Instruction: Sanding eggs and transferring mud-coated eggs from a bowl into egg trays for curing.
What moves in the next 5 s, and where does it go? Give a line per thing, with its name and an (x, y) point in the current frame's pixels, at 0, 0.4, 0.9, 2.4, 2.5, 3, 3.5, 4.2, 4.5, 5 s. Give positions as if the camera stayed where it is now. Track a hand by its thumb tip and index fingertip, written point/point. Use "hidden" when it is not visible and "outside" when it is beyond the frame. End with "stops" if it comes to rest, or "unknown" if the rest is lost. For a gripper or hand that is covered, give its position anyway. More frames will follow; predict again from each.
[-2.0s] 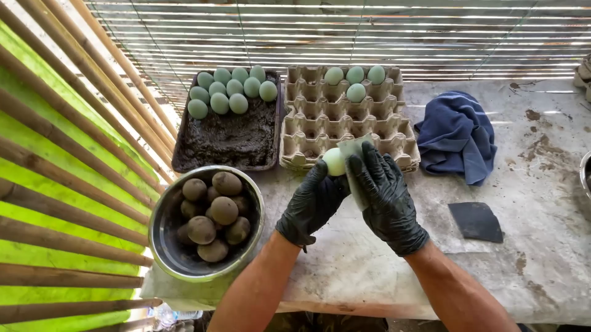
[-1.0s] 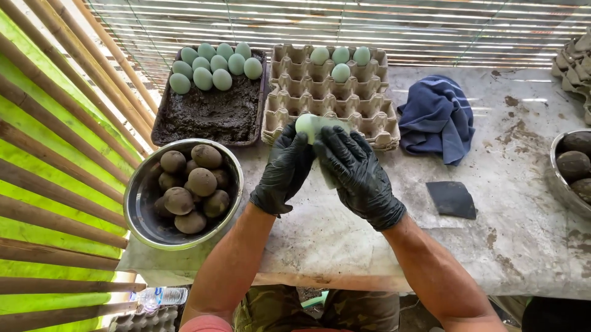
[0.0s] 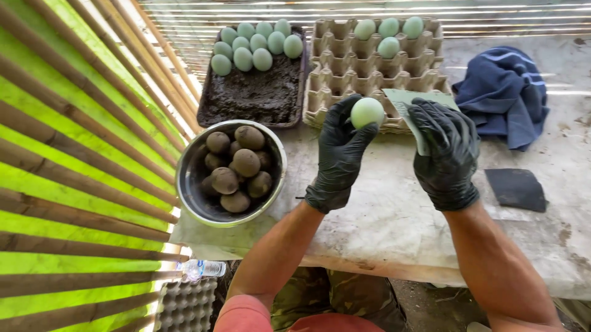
pale green egg: (367, 113) (329, 122) (284, 49) (283, 59) stops
large sandpaper sheet: (414, 113) (416, 116) (452, 105) (416, 152) (412, 164) (423, 181) stops
steel bowl of mud-coated eggs: (231, 172) (231, 172) (231, 172) (231, 172) (231, 172) (231, 172) (236, 169) (304, 184) (310, 185) (311, 187)
left hand: (380, 124)/(356, 95) (340, 136)/(322, 104) (288, 59)/(290, 26) (276, 54)/(276, 30) (261, 63)/(254, 32) (129, 162)/(131, 155) (182, 155)/(188, 160) (250, 168)/(252, 174) (257, 163)/(257, 174) (187, 90)/(200, 93)
right hand: (421, 135)/(407, 107) (429, 139)/(419, 114) (470, 120)/(459, 106) (429, 139)/(434, 125) (424, 146)/(435, 123) (371, 167)/(361, 163) (287, 160)/(288, 161) (362, 172)/(360, 173) (368, 181)/(368, 183) (421, 123)/(410, 130)

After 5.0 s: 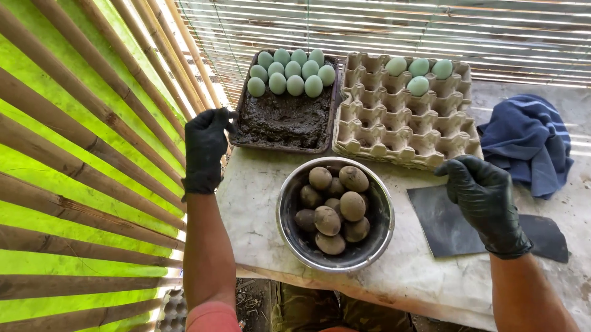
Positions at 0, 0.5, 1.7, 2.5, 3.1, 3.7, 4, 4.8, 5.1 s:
egg: (257, 87) (256, 86) (262, 97) (266, 103) (273, 110) (284, 109) (284, 111) stops
left hand: (226, 110)/(237, 113) (251, 85)/(252, 73) (259, 95)/(259, 88) (263, 102)/(259, 98) (272, 110)/(270, 105) (282, 110)/(282, 95) (282, 104)/(278, 109) (281, 108)/(269, 96) (293, 102)/(288, 110)
right hand: (451, 164)/(438, 169) (475, 157)/(469, 145) (447, 179)/(439, 167) (448, 187)/(442, 171) (450, 184)/(443, 171) (459, 186)/(448, 174) (456, 189)/(447, 177) (455, 192)/(443, 181) (452, 192)/(441, 182)

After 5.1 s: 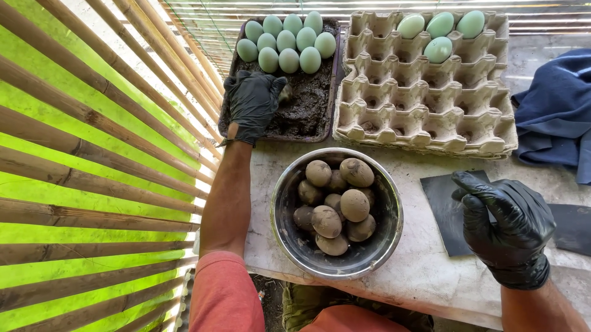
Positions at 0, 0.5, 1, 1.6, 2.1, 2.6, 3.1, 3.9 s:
egg: (281, 92) (291, 98) (297, 102) (291, 95) (282, 89) stops
left hand: (285, 81)/(282, 90) (293, 85)/(281, 96) (302, 84)/(298, 89) (287, 91)/(275, 60) (279, 82)/(261, 70) (295, 100)/(277, 83) (289, 88)/(274, 86) (292, 88)/(267, 57)
right hand: (472, 192)/(459, 178) (474, 195)/(461, 181) (474, 196)/(460, 182) (476, 198)/(460, 182) (476, 199)/(462, 182) (479, 197)/(461, 182) stops

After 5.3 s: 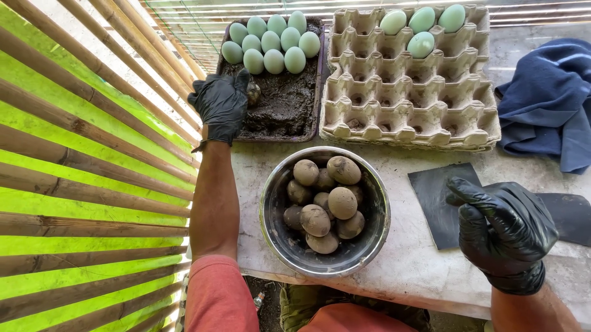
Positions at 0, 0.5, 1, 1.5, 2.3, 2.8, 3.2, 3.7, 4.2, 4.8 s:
egg: (252, 93) (264, 97) (275, 98) (277, 89) (280, 100) (279, 111) (275, 104) (271, 97) (254, 93) (243, 89)
left hand: (251, 70)/(246, 87) (259, 76)/(244, 96) (271, 113)/(266, 91) (271, 79)/(263, 65) (288, 86)/(279, 92) (287, 86)/(284, 88) (294, 110)/(278, 82) (279, 95)/(258, 58) (267, 98)/(238, 57) (250, 88)/(225, 63)
right hand: (471, 200)/(455, 179) (468, 203)/(452, 182) (469, 205)/(454, 183) (468, 202)/(453, 182) (470, 204)/(453, 183) (469, 205)/(453, 186) (469, 205)/(451, 187) (468, 205)/(453, 184) (467, 205)/(452, 187) (438, 200)/(429, 182)

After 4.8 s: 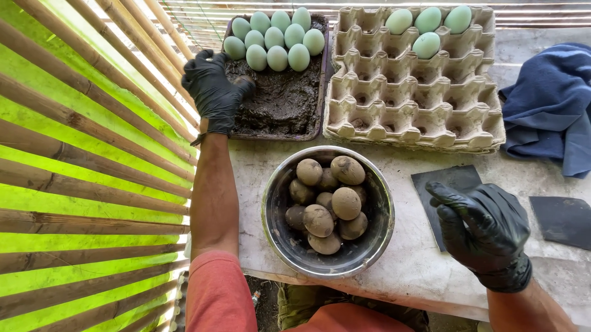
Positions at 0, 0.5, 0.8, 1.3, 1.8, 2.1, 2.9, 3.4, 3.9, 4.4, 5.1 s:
egg: (244, 87) (236, 77) (240, 76) (243, 81) (244, 80) (244, 81) (263, 95) (277, 99) (286, 105) (282, 99) (290, 91)
left hand: (251, 86)/(226, 59) (242, 74)/(220, 51) (240, 66)/(230, 65) (252, 89)/(237, 82) (254, 86)/(236, 85) (252, 87)/(235, 85) (263, 57)/(256, 75) (280, 78)/(267, 86) (299, 81)/(289, 95) (294, 112)/(297, 87) (273, 89)/(276, 57)
right hand: (444, 204)/(435, 185) (429, 194)/(421, 180) (432, 185)/(425, 173) (407, 186)/(405, 161) (402, 187)/(401, 169) (399, 187)/(399, 170) (400, 189)/(399, 172) (401, 194)/(399, 180) (395, 193)/(394, 181) (400, 196)/(399, 183) (401, 198)/(395, 176)

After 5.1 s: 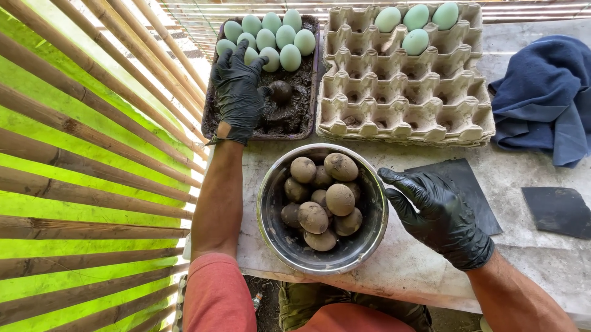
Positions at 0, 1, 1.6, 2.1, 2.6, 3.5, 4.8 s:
egg: (280, 92) (291, 97) hidden hidden (253, 95) (254, 91) (258, 93)
left hand: (263, 90)/(265, 58) (293, 95)/(301, 85) (283, 90)/(285, 79) (280, 98)/(275, 77) (254, 85)/(240, 71) (264, 94)/(241, 74) (270, 100)/(256, 87)

